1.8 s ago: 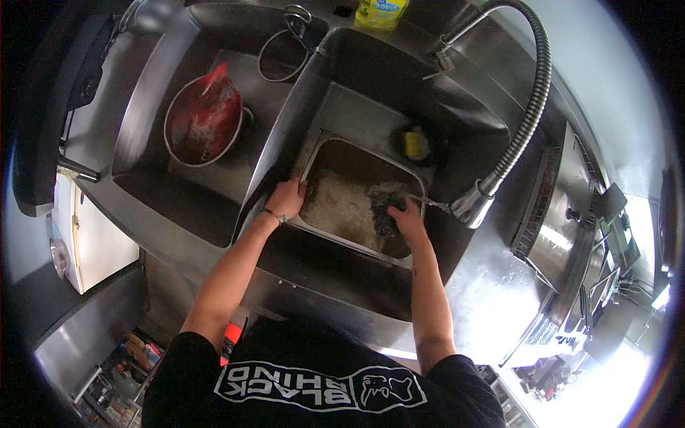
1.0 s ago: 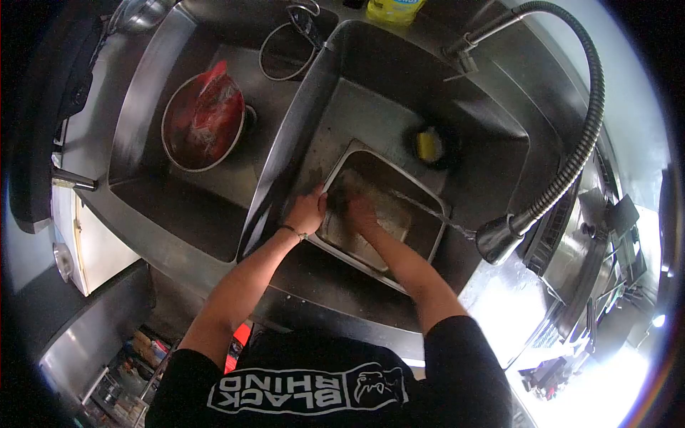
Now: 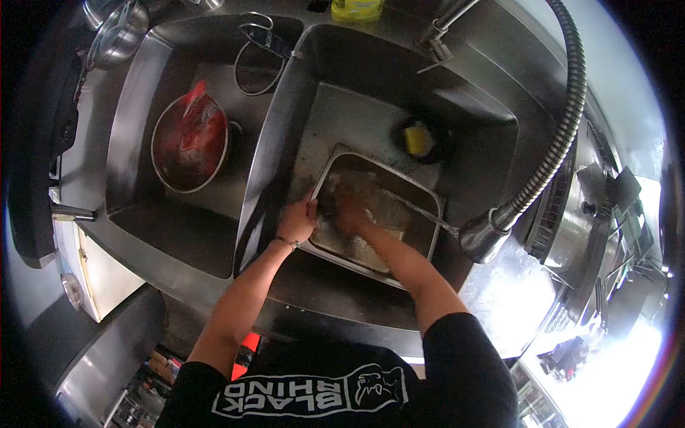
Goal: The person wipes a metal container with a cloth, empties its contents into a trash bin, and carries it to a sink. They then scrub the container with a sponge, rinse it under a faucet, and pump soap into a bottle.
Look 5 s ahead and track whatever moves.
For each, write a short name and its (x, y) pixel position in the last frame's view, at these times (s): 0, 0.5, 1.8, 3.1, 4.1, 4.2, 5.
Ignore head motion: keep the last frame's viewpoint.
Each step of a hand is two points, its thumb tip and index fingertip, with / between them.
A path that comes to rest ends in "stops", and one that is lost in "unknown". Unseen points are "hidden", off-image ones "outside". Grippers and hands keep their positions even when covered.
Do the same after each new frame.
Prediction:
steel wool scrubber with green pad: (340, 201) (335, 228) (338, 207) (394, 205) (358, 204) (338, 214) (329, 236)
right hand: (346, 221)/(339, 197) (346, 238)/(339, 219) (342, 220)/(345, 197) (379, 214)/(380, 202) (352, 218)/(351, 208) (348, 222)/(346, 213) (339, 240)/(327, 237)

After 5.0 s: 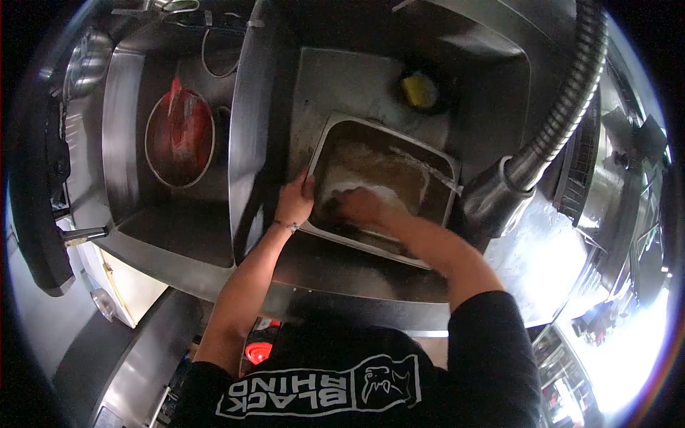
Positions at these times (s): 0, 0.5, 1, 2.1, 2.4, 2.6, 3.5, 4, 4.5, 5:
steel wool scrubber with green pad: (337, 207) (361, 175) (367, 201) (378, 193) (383, 186) (358, 188) (405, 211) (407, 204) (376, 191) (383, 206)
right hand: (348, 209)/(336, 208) (360, 186)/(355, 173) (381, 207)/(377, 186) (377, 193)/(385, 186) (375, 185)/(380, 179) (361, 186)/(365, 179) (402, 211)/(408, 201) (400, 213)/(404, 211) (373, 194)/(375, 184) (389, 203)/(389, 189)

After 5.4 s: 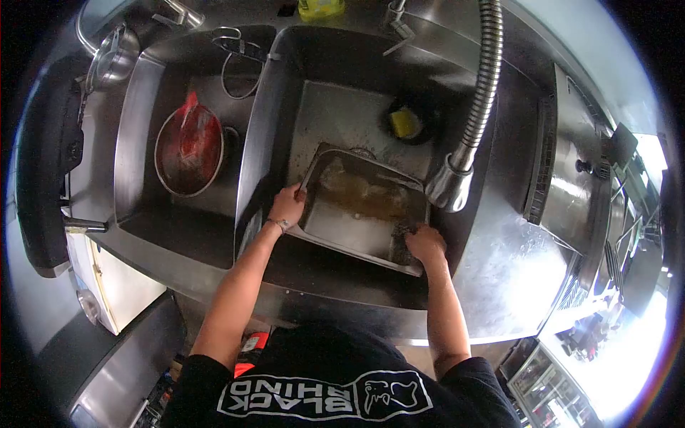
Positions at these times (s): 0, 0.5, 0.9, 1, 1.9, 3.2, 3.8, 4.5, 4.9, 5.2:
rectangular steel pan: (360, 209) (357, 222) (356, 240) (356, 244) (369, 252) (366, 223) (372, 199) (364, 198) (359, 204) (354, 204)
steel wool scrubber with green pad: (405, 242) (416, 246) (424, 262) (426, 267) (431, 271) (429, 270) (422, 257) (368, 214) (364, 196) (364, 196)
left hand: (304, 189)/(301, 183) (301, 190)/(300, 188) (306, 195)/(306, 194) (308, 198)/(308, 198) (318, 203)/(319, 203) (313, 201)/(315, 198) (307, 186)/(306, 182) (306, 190)/(302, 183) (301, 197)/(295, 191) (300, 193)/(287, 193)
right hand: (413, 232)/(422, 227) (423, 241)/(430, 234) (430, 263)/(427, 253) (430, 269)/(423, 261) (435, 273)/(427, 259) (433, 269)/(426, 250) (426, 256)/(431, 239) (381, 205)/(385, 188) (417, 125)/(440, 118) (419, 129)/(435, 126)

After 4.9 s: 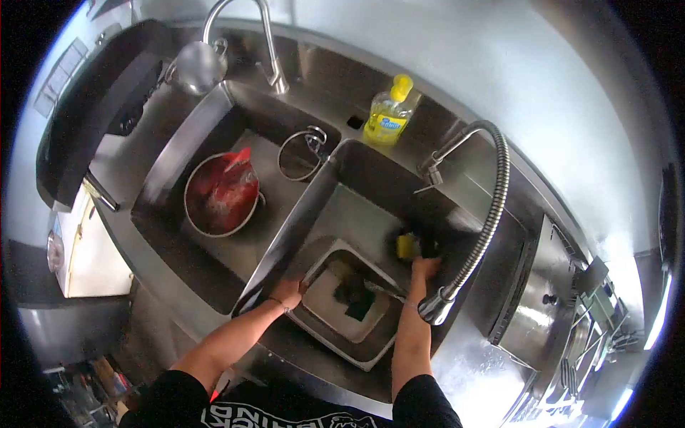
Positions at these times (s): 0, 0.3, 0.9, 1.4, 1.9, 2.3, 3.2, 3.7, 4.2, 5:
black bowl with yellow sponge: (412, 245) (416, 248) (501, 235) (513, 227) stops
clear soap bottle with yellow label: (389, 118) (389, 118) (389, 118) (389, 118) (387, 120) (382, 119) (381, 299) stops
yellow pump cap with tube: (401, 87) (401, 87) (401, 87) (401, 87) (398, 89) (397, 94) (389, 277) (342, 268) (303, 302) (301, 296)
left hand: (307, 282)/(302, 274) (307, 278)/(295, 273) (398, 296)/(395, 295) (396, 150)/(385, 132) (408, 107)/(396, 86) (402, 120)/(391, 91) (399, 300)/(399, 287) (367, 279)/(366, 269) (299, 305)/(306, 293) (298, 301)/(304, 290)
right hand: (419, 251)/(439, 249) (420, 255)/(433, 255) (494, 259)/(492, 257) (483, 255)/(479, 250) (383, 286)/(381, 279) (381, 286)/(379, 284) (376, 318)/(401, 299) (386, 316)/(412, 300) stops

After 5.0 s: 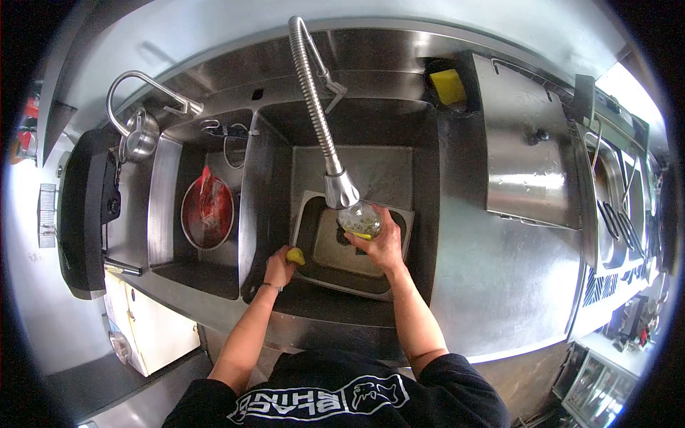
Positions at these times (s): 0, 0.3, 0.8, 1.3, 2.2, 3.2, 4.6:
clear soap bottle with yellow label: (360, 219) (360, 220) (359, 220) (359, 220) (358, 223) (352, 274) (349, 268)
yellow pump cap with tube: (294, 256) (293, 255) (292, 254) (292, 254) (290, 253) (289, 251) (247, 234)
right hand: (349, 235)/(371, 207) (350, 235)/(371, 207) (349, 235)/(370, 205) (348, 235)/(370, 206) (346, 238)/(367, 210) (335, 267)/(343, 260) (332, 269)/(343, 257)

